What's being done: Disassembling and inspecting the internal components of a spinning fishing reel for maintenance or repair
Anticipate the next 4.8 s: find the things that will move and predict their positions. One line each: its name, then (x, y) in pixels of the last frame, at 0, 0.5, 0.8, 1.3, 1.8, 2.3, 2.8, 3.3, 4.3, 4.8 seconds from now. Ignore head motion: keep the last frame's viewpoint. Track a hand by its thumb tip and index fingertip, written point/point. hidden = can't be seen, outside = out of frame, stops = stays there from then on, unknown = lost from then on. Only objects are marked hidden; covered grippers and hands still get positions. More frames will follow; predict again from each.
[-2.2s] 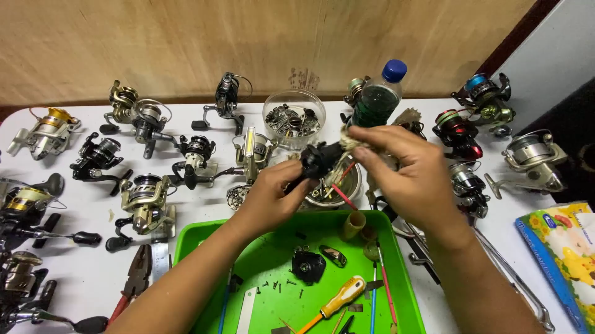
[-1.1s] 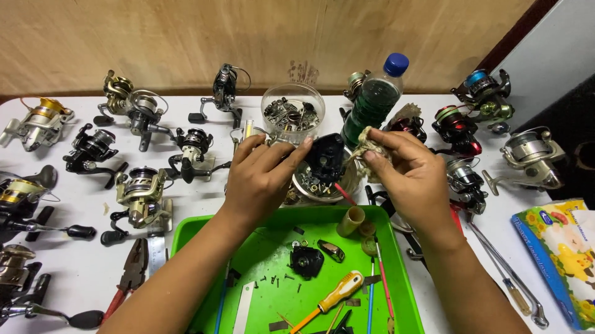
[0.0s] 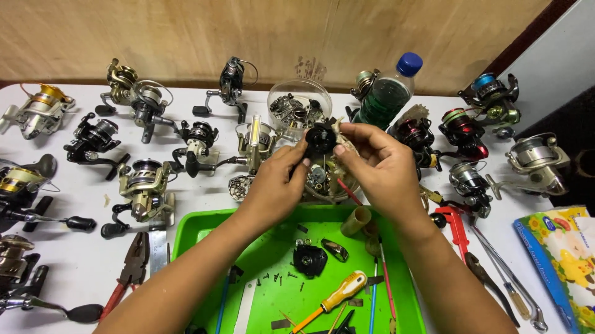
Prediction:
black reel body housing: (319, 144) (320, 147) (320, 142) (312, 143) (309, 141) (321, 146) (320, 147) (318, 143) (316, 138) (311, 134)
stained beige cleaning rag: (343, 148) (349, 141) (351, 139) (333, 146) (315, 152) (369, 115) (345, 128) (346, 125) (350, 126) (336, 149)
left hand: (305, 160)/(313, 142) (313, 164)/(315, 142) (310, 158)/(307, 138) (310, 161)/(301, 132) (306, 159)/(295, 135) (311, 160)/(314, 149) (313, 162)/(313, 148) (309, 157)/(311, 146) (307, 154)/(313, 146) (304, 153)/(308, 145)
right hand: (338, 150)/(341, 126) (345, 144)/(346, 124) (360, 138)/(350, 124) (339, 141)/(327, 143) (320, 153)/(313, 154) (375, 111)/(376, 94) (352, 127)/(350, 108) (355, 126)/(352, 111) (342, 132)/(342, 113) (327, 146)/(327, 140)

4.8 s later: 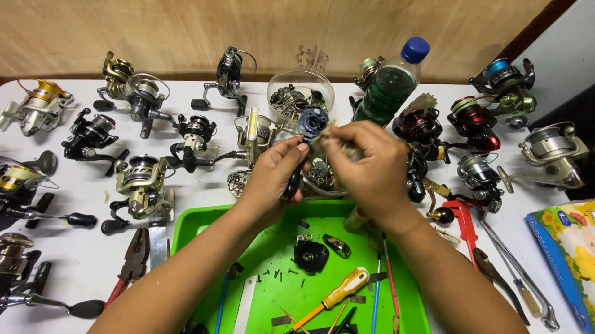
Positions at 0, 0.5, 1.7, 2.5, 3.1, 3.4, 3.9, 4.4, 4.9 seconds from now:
black reel body housing: (311, 128) (310, 125) (323, 146) (324, 135) (325, 142) (325, 144) (322, 136) (325, 134) (319, 131)
stained beige cleaning rag: (337, 144) (322, 143) (357, 144) (341, 161) (361, 129) (351, 142) (345, 146) (353, 136) (324, 149)
left hand: (304, 148)/(309, 139) (305, 148)/(306, 136) (312, 163)/(315, 144) (313, 158)/(323, 148) (314, 162)/(329, 155) (315, 159)/(326, 151) (309, 154)/(317, 142) (313, 155)/(323, 143) (313, 153)/(313, 142)
right hand: (328, 141)/(327, 134) (316, 140)/(319, 139) (355, 144)/(346, 137) (333, 155)/(335, 153) (367, 137)/(361, 114) (361, 140)/(341, 125) (355, 142)/(344, 130) (361, 130)/(358, 121) (329, 152)/(329, 148)

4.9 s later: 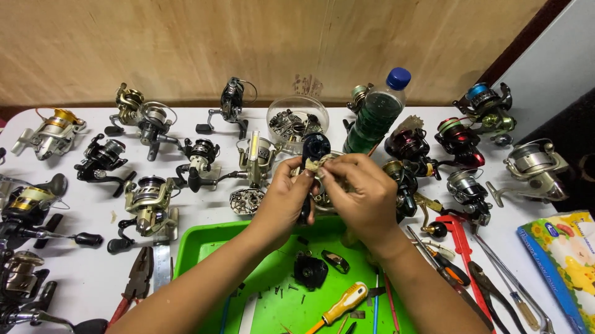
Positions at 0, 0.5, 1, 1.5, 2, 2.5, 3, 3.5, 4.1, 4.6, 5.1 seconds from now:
black reel body housing: (314, 151) (306, 149) (311, 154) (311, 153) (316, 157) (317, 156) (311, 152) (315, 159) (294, 139) stops
stained beige cleaning rag: (319, 167) (324, 163) (324, 167) (327, 170) (328, 179) (327, 181) (328, 172) (347, 148) (386, 150) (311, 270) (314, 261)
left hand: (309, 171)/(309, 162) (315, 174)/(289, 150) (319, 177)/(309, 155) (321, 178)/(314, 158) (319, 181)/(321, 167) (315, 178)/(318, 161) (303, 171)/(308, 145) (306, 178)/(310, 146) (295, 164)/(282, 136) (296, 162)/(280, 132) (294, 159)/(285, 129)
right hand: (324, 170)/(324, 166) (324, 168)/(328, 168) (325, 168)/(329, 167) (320, 167)/(325, 167) (328, 170)/(332, 169) (329, 170)/(330, 168) (333, 167)/(333, 164) (355, 152)/(355, 144) (385, 172)/(386, 124) (316, 277)/(296, 265) (326, 251)/(316, 249)

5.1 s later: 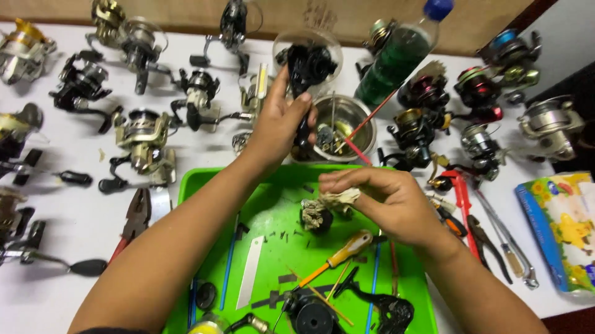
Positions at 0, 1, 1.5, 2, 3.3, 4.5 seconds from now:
black reel body housing: (307, 69) (324, 94) (324, 96) (326, 97) (331, 98) (337, 95)
stained beige cleaning rag: (330, 204) (407, 118) (406, 112) (405, 135) (367, 100) (353, 146)
left hand: (309, 96)/(298, 61) (322, 119)/(309, 87) (320, 121)/(305, 85) (320, 122)/(307, 85) (331, 126)/(312, 84) (322, 118)/(313, 67)
right hand: (343, 194)/(333, 192) (418, 86)/(404, 69) (412, 87)/(399, 86) (394, 112)/(403, 94) (370, 104)/(365, 102) (362, 118)/(353, 114)

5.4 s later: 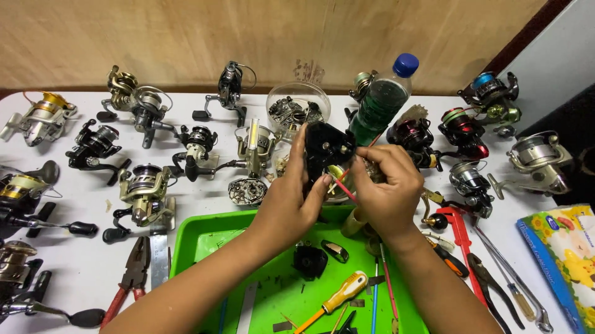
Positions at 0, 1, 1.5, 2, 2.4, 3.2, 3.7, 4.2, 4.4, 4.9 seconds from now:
black reel body housing: (325, 148) (321, 149) (331, 157) (336, 163) (334, 165) (337, 168) (331, 169) (329, 164) (326, 160) (328, 155)
stained beige cleaning rag: (372, 172) (375, 162) (375, 165) (379, 163) (377, 166) (389, 155) (368, 173) (349, 189) (342, 195) (363, 184)
left hand: (327, 179)/(301, 127) (305, 162)/(319, 146) (314, 171)/(334, 156) (319, 179)/(336, 157) (319, 180)/(337, 157) (322, 179)/(331, 159) (325, 185)/(329, 161) (325, 183)/(323, 154) (322, 180)/(312, 150) (323, 179)/(313, 137)
right hand: (357, 153)/(357, 153) (376, 148)/(378, 143) (374, 157)/(378, 142) (374, 152)/(366, 144) (366, 155)/(360, 150) (389, 153)/(383, 149) (363, 167)/(352, 163) (356, 165)/(351, 162) (346, 174)/(341, 174) (362, 171)/(357, 165)

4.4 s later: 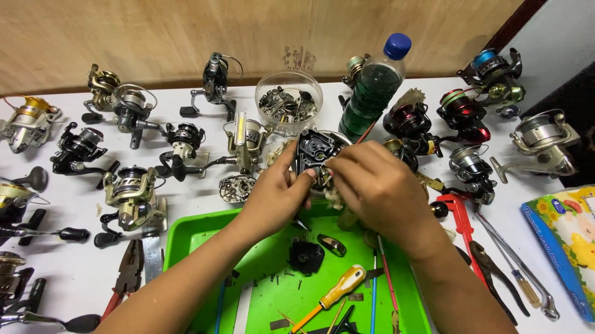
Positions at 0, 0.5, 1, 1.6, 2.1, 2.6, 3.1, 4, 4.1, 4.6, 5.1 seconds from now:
black reel body housing: (315, 153) (316, 148) (322, 157) (323, 157) (319, 174) (319, 187) (327, 169) (329, 179) (326, 179) (334, 169) (338, 166)
stained beige cleaning rag: (330, 190) (351, 178) (328, 183) (327, 183) (334, 189) (337, 201) (356, 173) (342, 156) (345, 158) (364, 168) (364, 170)
left hand: (311, 174)/(301, 142) (311, 173)/(299, 130) (321, 190)/(318, 147) (322, 190)/(316, 148) (323, 193)/(323, 149) (323, 199)/(326, 163) (321, 196)/(322, 162) (323, 196)/(323, 163) (322, 200)/(322, 163) (319, 196)/(329, 158) (304, 197)/(328, 157)
right hand: (334, 168)/(329, 167) (350, 164)/(344, 158) (324, 167)/(326, 166) (327, 167)/(323, 166) (337, 158)/(335, 157) (333, 160)/(333, 164) (388, 134)/(384, 129) (341, 157)/(340, 155) (342, 158)/(339, 158) (351, 156)/(348, 153) (355, 162)/(351, 158)

